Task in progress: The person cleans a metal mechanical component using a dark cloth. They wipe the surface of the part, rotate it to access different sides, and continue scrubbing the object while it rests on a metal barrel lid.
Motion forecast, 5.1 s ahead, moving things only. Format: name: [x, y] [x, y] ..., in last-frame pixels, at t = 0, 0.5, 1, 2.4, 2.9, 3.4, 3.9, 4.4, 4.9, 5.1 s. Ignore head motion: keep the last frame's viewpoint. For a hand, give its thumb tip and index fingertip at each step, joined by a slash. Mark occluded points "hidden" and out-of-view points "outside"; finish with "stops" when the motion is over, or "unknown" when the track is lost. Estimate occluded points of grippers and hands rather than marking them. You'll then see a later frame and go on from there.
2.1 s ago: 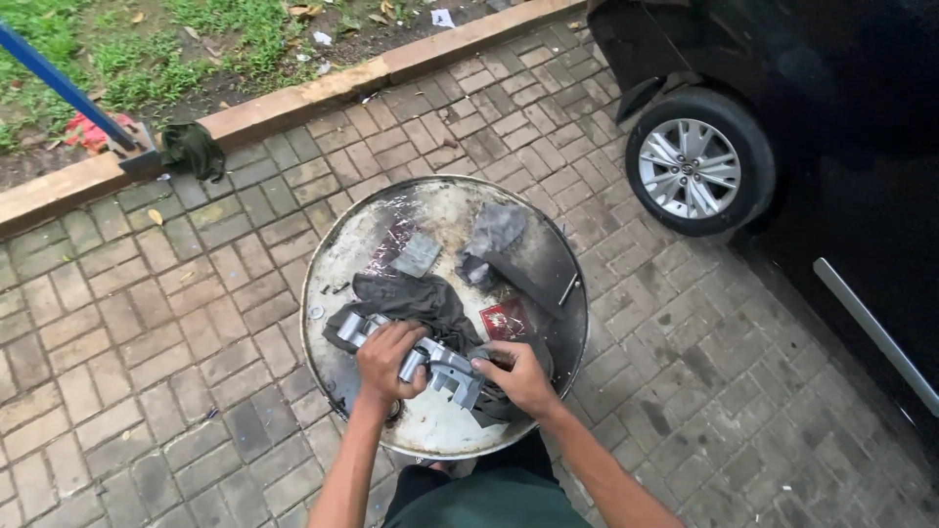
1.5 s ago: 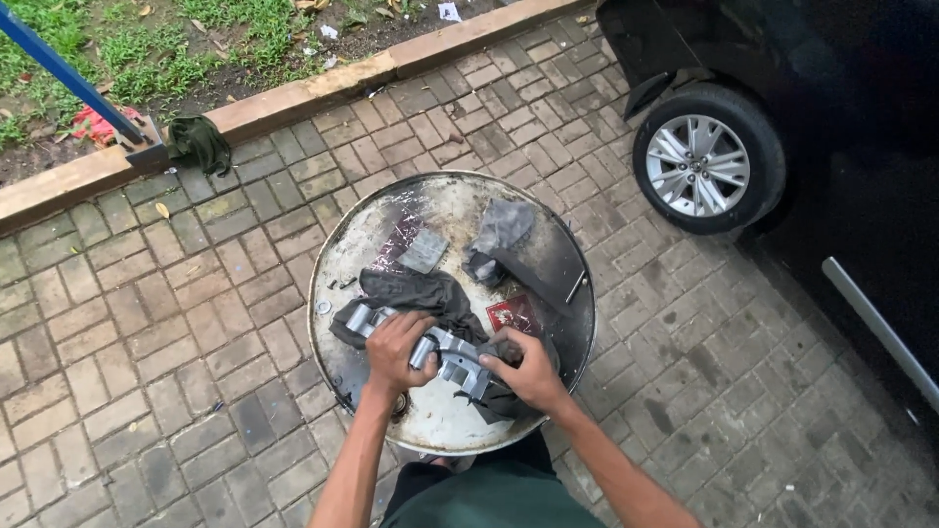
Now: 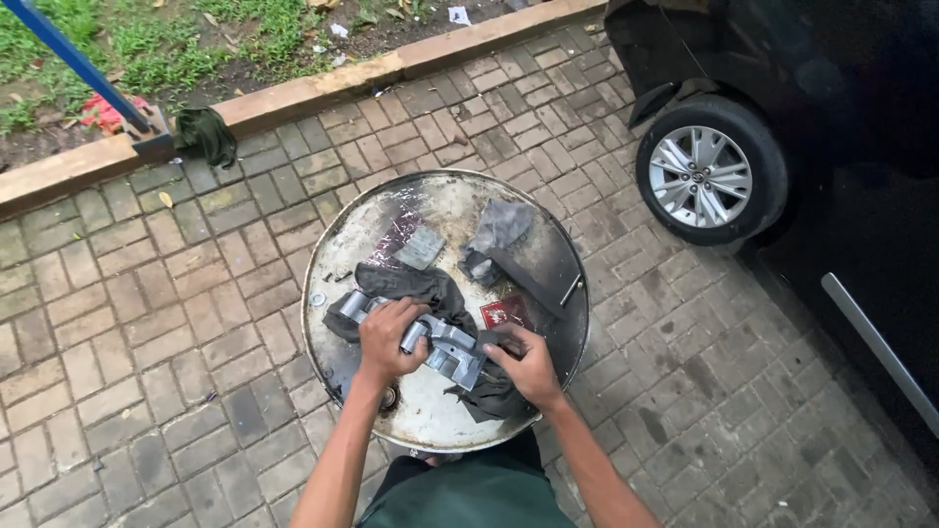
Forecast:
small dark scrubbing cloth: [500, 342] [470, 333] [454, 336] [477, 297] [455, 320] [446, 319] [450, 317] [454, 322] [453, 320] [447, 316]
right hand: [481, 345]/[483, 335] [458, 338]/[458, 329] [445, 336]/[446, 349] [464, 298]/[469, 302] [441, 326]/[451, 339] [436, 327]/[458, 336] [435, 325]/[455, 333] [440, 336]/[451, 337] [443, 327]/[449, 333] [432, 335]/[443, 319]

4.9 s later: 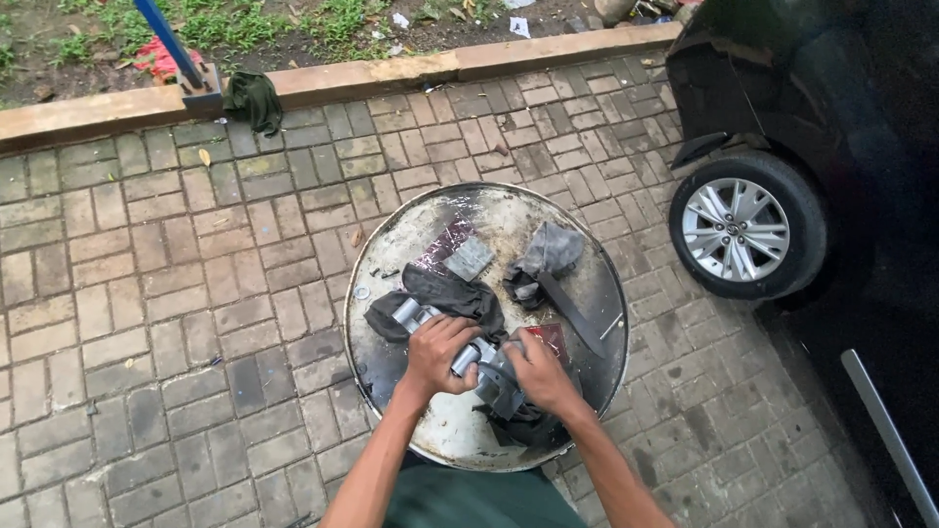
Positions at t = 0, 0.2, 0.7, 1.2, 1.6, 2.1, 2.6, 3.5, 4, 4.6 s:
small dark scrubbing cloth: [511, 346] [505, 340] [506, 353] [503, 372] [504, 367] [512, 361] [526, 350] [512, 332] [552, 370] [548, 371]
left hand: [478, 370]/[478, 336] [478, 369]/[478, 336] [478, 370]/[478, 336] [481, 368]/[479, 335] [480, 366]/[479, 332] [481, 364]/[479, 331] [483, 361]/[480, 331] [481, 364]/[480, 330] [482, 355]/[480, 328] [489, 343]/[484, 324]
right hand: [501, 352]/[502, 358] [489, 358]/[497, 342] [492, 362]/[494, 354] [485, 379]/[492, 364] [498, 374]/[495, 358] [504, 375]/[496, 372] [515, 352]/[514, 343] [498, 338]/[495, 322] [542, 369]/[546, 353] [529, 372]/[544, 353]

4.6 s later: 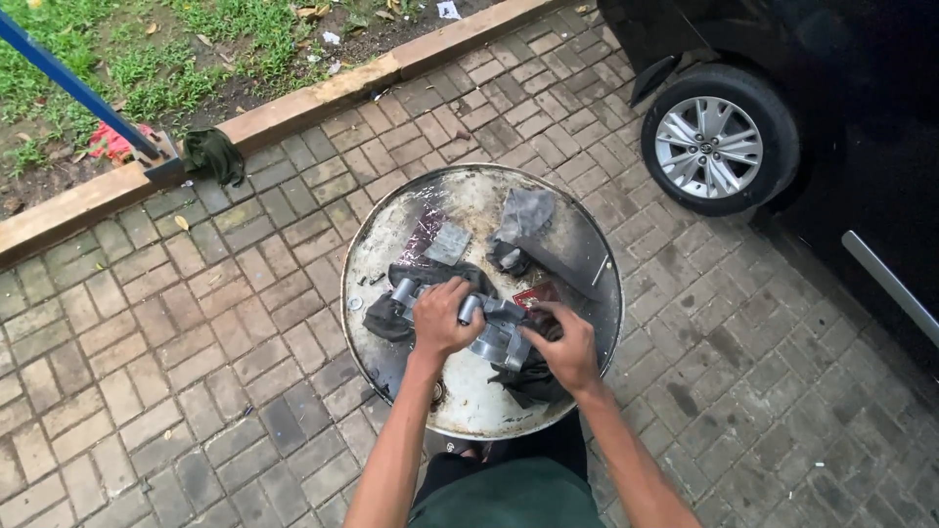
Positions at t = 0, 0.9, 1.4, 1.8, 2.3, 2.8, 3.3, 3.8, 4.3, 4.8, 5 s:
small dark scrubbing cloth: [540, 321] [547, 310] [518, 306] [519, 302] [522, 300] [520, 308] [516, 307] [515, 311] [512, 319] [512, 327] [526, 336]
left hand: [482, 313]/[473, 297] [466, 273]/[467, 289] [458, 276]/[464, 296] [462, 271]/[467, 292] [465, 267]/[471, 288] [463, 273]/[464, 295] [463, 276]/[470, 289] [460, 275]/[477, 284] [453, 285]/[475, 289] [448, 293]/[466, 294] [449, 294]/[468, 294]
right hand: [523, 327]/[532, 306] [532, 303]/[535, 296] [511, 314]/[522, 306] [514, 310]/[524, 299] [513, 305]/[525, 301] [511, 312]/[521, 306] [506, 314]/[517, 306] [507, 324]/[516, 316] [503, 328]/[514, 318] [504, 337]/[509, 325] [513, 339]/[509, 321]

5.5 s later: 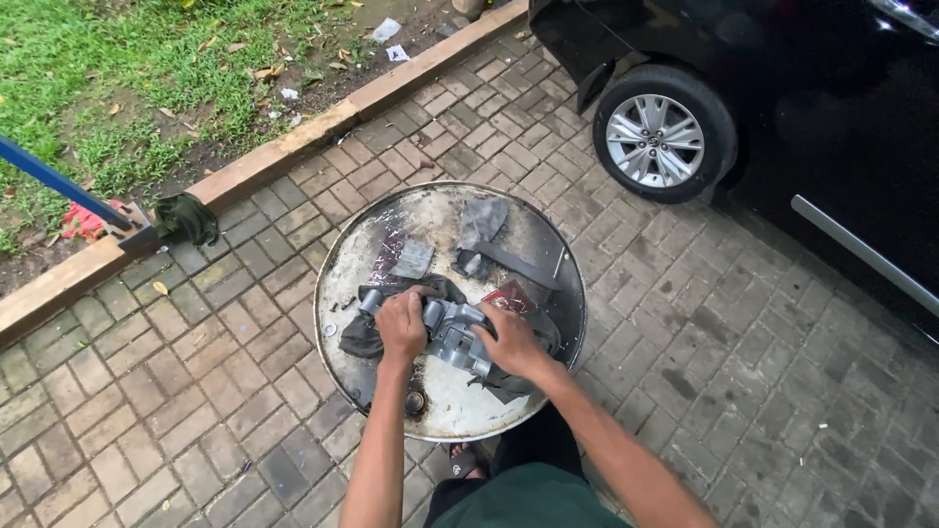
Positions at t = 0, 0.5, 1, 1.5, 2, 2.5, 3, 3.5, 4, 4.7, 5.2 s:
right hand: [473, 327]/[474, 317] [470, 323]/[478, 323] [459, 323]/[470, 304] [450, 330]/[458, 315] [460, 328]/[461, 315] [471, 326]/[464, 307] [477, 323]/[464, 302] [470, 324]/[465, 309] [468, 326]/[467, 312] [470, 322]/[467, 309] [474, 319]/[470, 307]

